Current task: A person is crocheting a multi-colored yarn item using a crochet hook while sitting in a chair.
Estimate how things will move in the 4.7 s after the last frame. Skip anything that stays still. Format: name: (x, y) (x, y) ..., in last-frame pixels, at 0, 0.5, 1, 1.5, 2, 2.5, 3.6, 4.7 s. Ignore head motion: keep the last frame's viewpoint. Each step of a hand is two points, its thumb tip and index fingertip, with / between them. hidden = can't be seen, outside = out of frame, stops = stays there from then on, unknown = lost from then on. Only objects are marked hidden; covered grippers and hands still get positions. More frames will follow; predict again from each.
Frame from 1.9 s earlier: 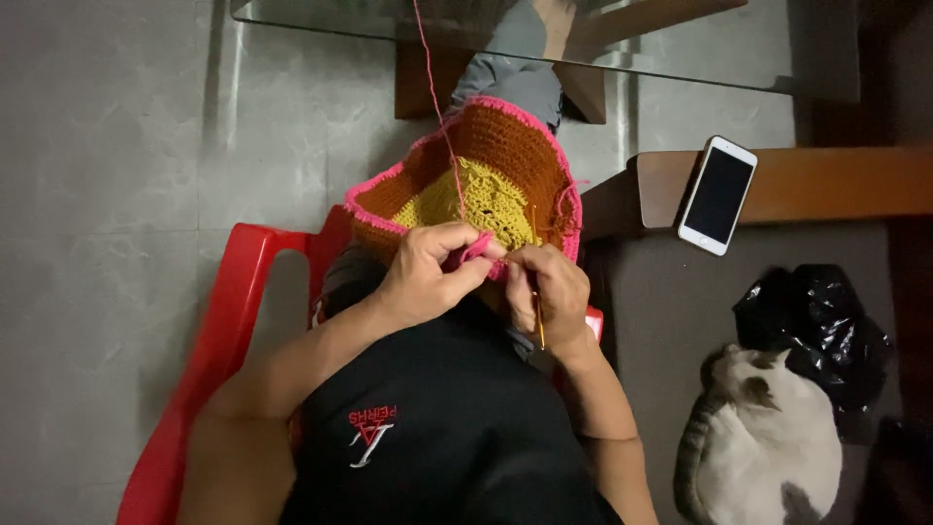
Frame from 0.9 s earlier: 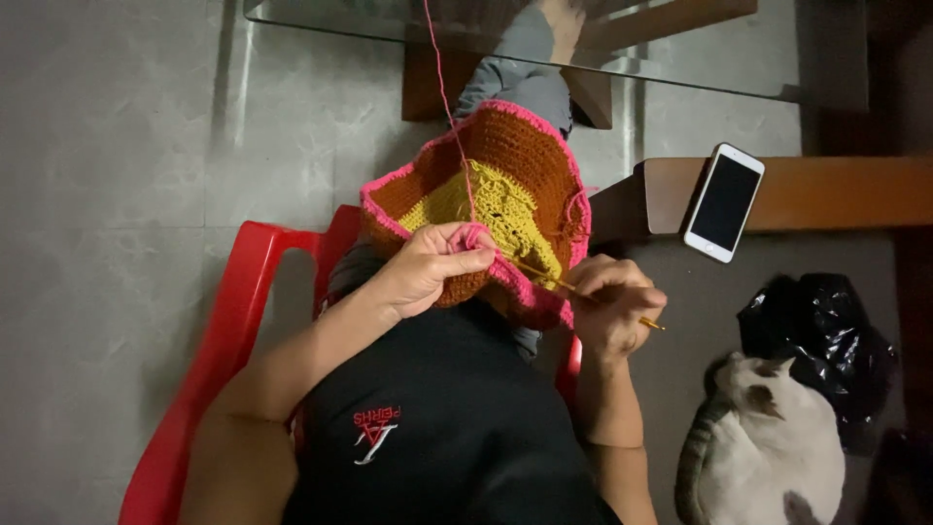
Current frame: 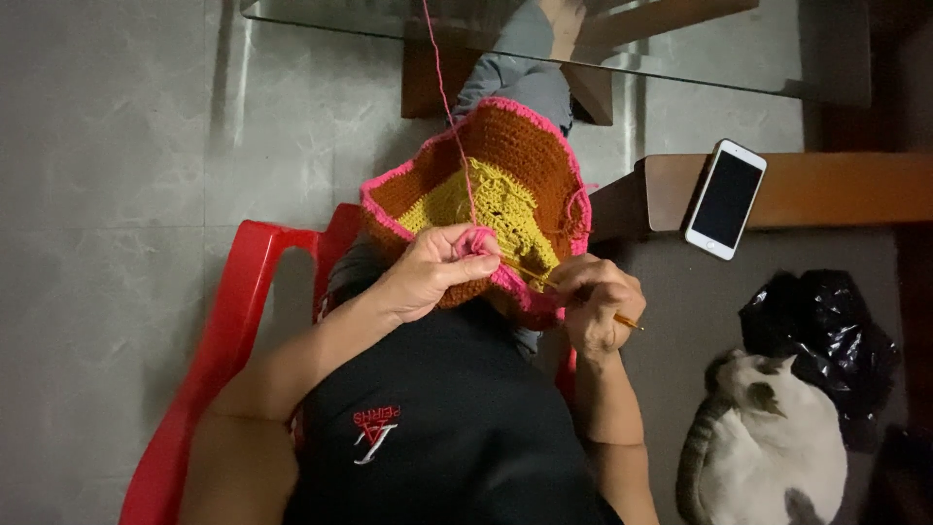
gold crochet hook: (569, 292) (546, 294) (525, 296) (507, 298) (547, 293) (594, 288) (565, 286) (547, 291)
left hand: (500, 263)/(498, 259) (503, 262)/(501, 256) (507, 276)/(504, 267) (494, 289)/(495, 259) (512, 268)/(500, 269) (496, 257)/(492, 249) (489, 254)/(486, 249) (492, 255)/(489, 233)
right hand: (632, 293)/(559, 294) (596, 279)/(570, 289) (508, 267)/(503, 259) (504, 271)/(501, 263) (517, 260)/(508, 256) (720, 314)/(604, 269) (629, 297)/(557, 284) (523, 291)/(506, 280)

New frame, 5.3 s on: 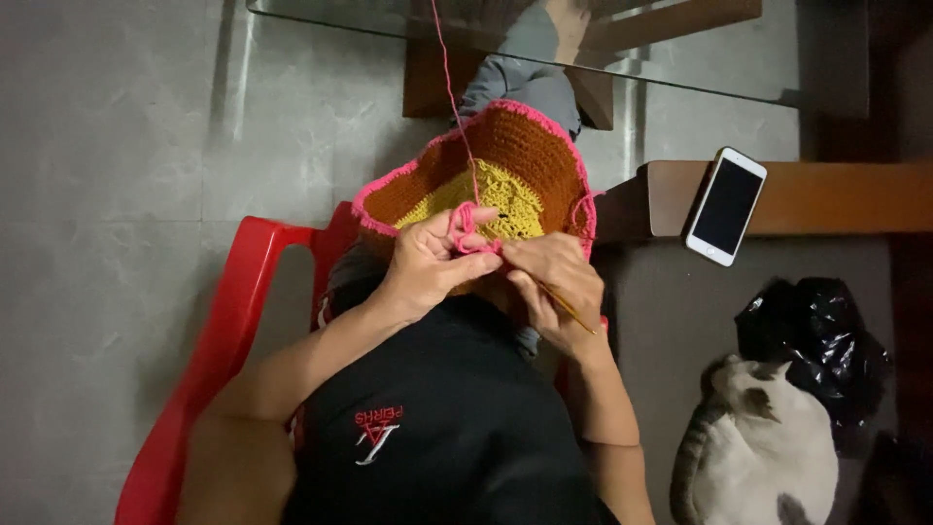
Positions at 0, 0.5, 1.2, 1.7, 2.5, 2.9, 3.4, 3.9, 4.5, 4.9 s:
gold crochet hook: (542, 286) (554, 288) (542, 301) (538, 277) (551, 262) (548, 286) (560, 272) (573, 270) (570, 272) (560, 255)
pink yarn strand: (458, 117) (459, 116) (459, 118) (458, 119) (457, 122) (457, 123) (456, 119) (456, 118) (429, 103) (454, 95)
left hand: (500, 264)/(495, 212) (495, 253)/(493, 228) (495, 261)/(494, 231) (491, 249)/(484, 241) (487, 252)/(486, 250) (483, 249)/(469, 264) (476, 249)/(483, 209) (469, 234)/(454, 243) (504, 265)/(476, 165) (504, 256)/(445, 159)
right hand: (505, 273)/(499, 250) (540, 286)/(532, 274) (521, 288)/(507, 276) (511, 272)/(504, 257) (553, 258)/(533, 255) (527, 278)/(517, 267) (533, 261)/(524, 248) (546, 256)/(537, 245) (546, 255)/(540, 243) (552, 242)/(541, 236)

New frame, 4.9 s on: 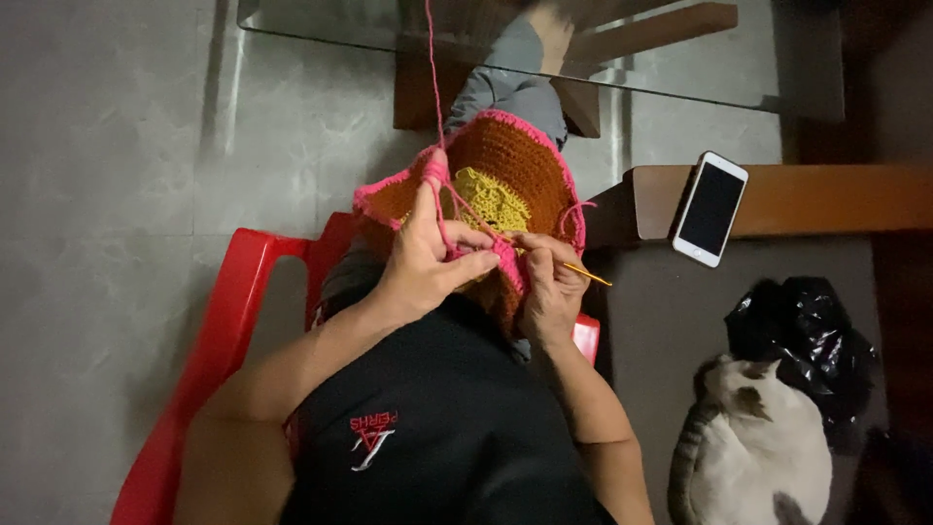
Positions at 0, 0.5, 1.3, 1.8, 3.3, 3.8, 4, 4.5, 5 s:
gold crochet hook: (548, 258) (552, 263) (576, 268) (559, 257) (566, 261) (510, 317) (517, 305) (545, 280) (560, 273)
pink yarn strand: (439, 105) (438, 104) (437, 130) (438, 131) (421, 131) (415, 129) (443, 130) (433, 129) (371, 120)
left hand: (492, 260)/(432, 167) (501, 252)/(434, 162) (486, 295)/(484, 193) (489, 297)/(493, 200) (481, 284)/(481, 182) (472, 265)/(470, 180) (491, 284)/(492, 211) (500, 290)/(505, 235) (451, 213)/(436, 219)
right hand: (540, 246)/(529, 240) (546, 252)/(534, 239) (575, 265)/(550, 263) (568, 253)/(541, 256) (552, 257)/(532, 262) (488, 283)/(484, 277) (490, 286)/(491, 288) (523, 272)/(507, 267) (564, 259)/(544, 269)

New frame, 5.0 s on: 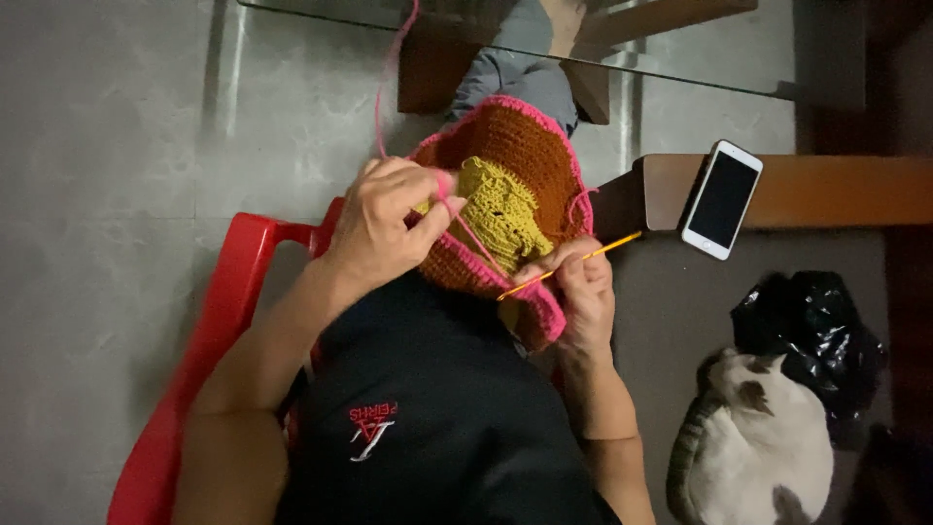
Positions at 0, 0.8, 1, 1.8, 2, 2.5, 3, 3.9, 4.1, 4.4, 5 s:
gold crochet hook: (570, 265) (532, 304) (578, 291) (555, 277) (539, 283) (587, 301) (583, 308) stops
pink yarn strand: (379, 102) (464, 105) (457, 109) (451, 109) (447, 109) (452, 109) (439, 112) (449, 113) stops
left hand: (460, 201)/(444, 207) (509, 279)/(494, 167) (505, 288)/(504, 186) (515, 266)/(502, 175) (519, 271)/(517, 186) (493, 270)/(512, 197) (492, 271)/(509, 212) (493, 273)/(514, 213) (482, 270)/(506, 229) (503, 286)/(525, 231) (502, 285)/(521, 229)
right hand: (575, 252)/(554, 261) (517, 294)/(510, 289) (551, 278)/(539, 262) (529, 268)/(527, 253) (522, 270)/(517, 258) (566, 290)/(552, 270) (554, 295)/(545, 280) (557, 297)/(546, 272) (566, 297)/(550, 284) (554, 295)/(550, 285) (541, 294)/(539, 285)

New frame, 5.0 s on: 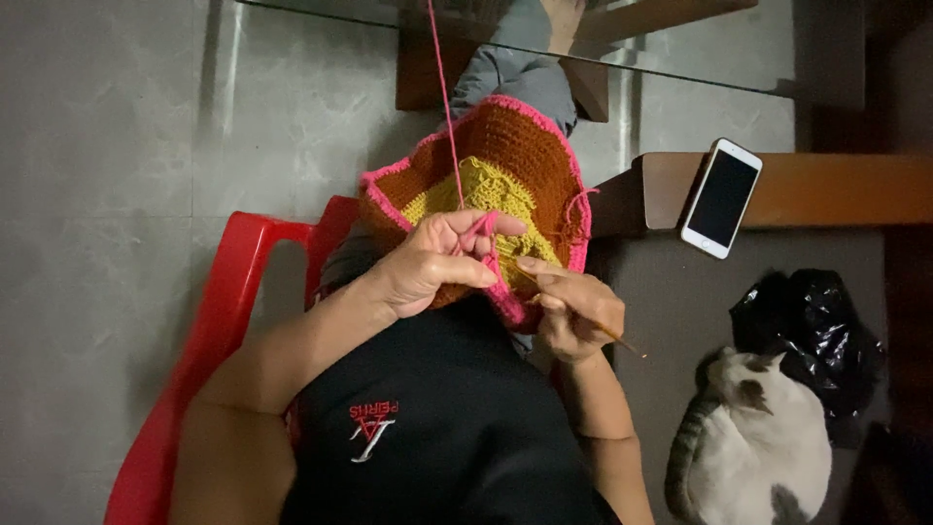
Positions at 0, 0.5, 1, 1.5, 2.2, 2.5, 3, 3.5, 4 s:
gold crochet hook: (580, 312) (592, 294) (563, 257) (564, 263) (545, 280) (574, 250) (582, 261) (522, 301) (592, 293)
pink yarn strand: (448, 114) (439, 114) (440, 113) (385, 116) (438, 112) (436, 115) (430, 117) stops
left hand: (498, 284)/(517, 228) (498, 279)/(508, 236) (485, 279)/(494, 259) (463, 245)/(457, 252) (502, 290)/(486, 174) (495, 280)/(498, 202) (484, 275)/(496, 217) (488, 264)/(496, 195) (486, 266)/(486, 239)
right hand: (537, 293)/(535, 284) (568, 285)/(553, 277) (561, 246)/(542, 254) (564, 251)/(546, 261) (522, 267)/(509, 251) (577, 238)/(561, 238) (569, 251)/(551, 253) (506, 277)/(498, 274) (588, 288)/(560, 286)

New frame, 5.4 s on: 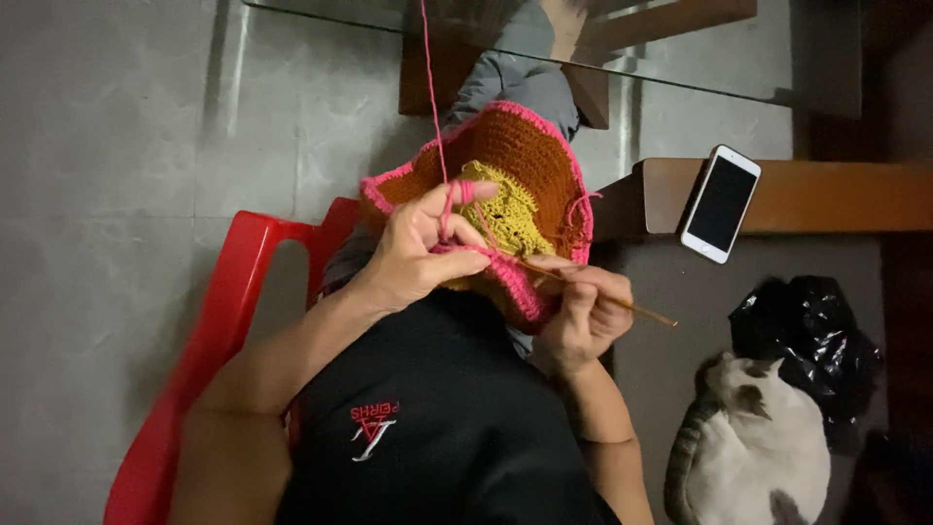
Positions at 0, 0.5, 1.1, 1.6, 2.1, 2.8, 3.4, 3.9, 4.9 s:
brown, yellow and pink crochet piece: (485, 204) (486, 201) (487, 203) (487, 202) (483, 202) (488, 200) (466, 208) (488, 249) (477, 241)
gold crochet hook: (595, 292) (544, 289) (590, 288) (601, 280) (588, 261) hidden hidden (567, 217) (593, 245)
pink yarn strand: (434, 111) (454, 112) (447, 115) (446, 118) (438, 120) (411, 87) (324, 67) (450, 105) (452, 116)
left hand: (488, 266)/(490, 184) (514, 284)/(511, 184) (500, 282)/(511, 194) (492, 290)/(514, 226) (499, 271)/(517, 230) (410, 173)/(412, 169) (340, 188)/(342, 183) (503, 223)/(507, 223) (515, 283)/(520, 208)
right hand: (589, 284)/(566, 276) (529, 281)/(518, 265) (579, 281)/(560, 266) (598, 274)/(574, 273) (590, 257)/(567, 259) (499, 286)/(508, 248) (685, 133)/(685, 119) (578, 248)/(603, 180) (595, 242)/(572, 245)

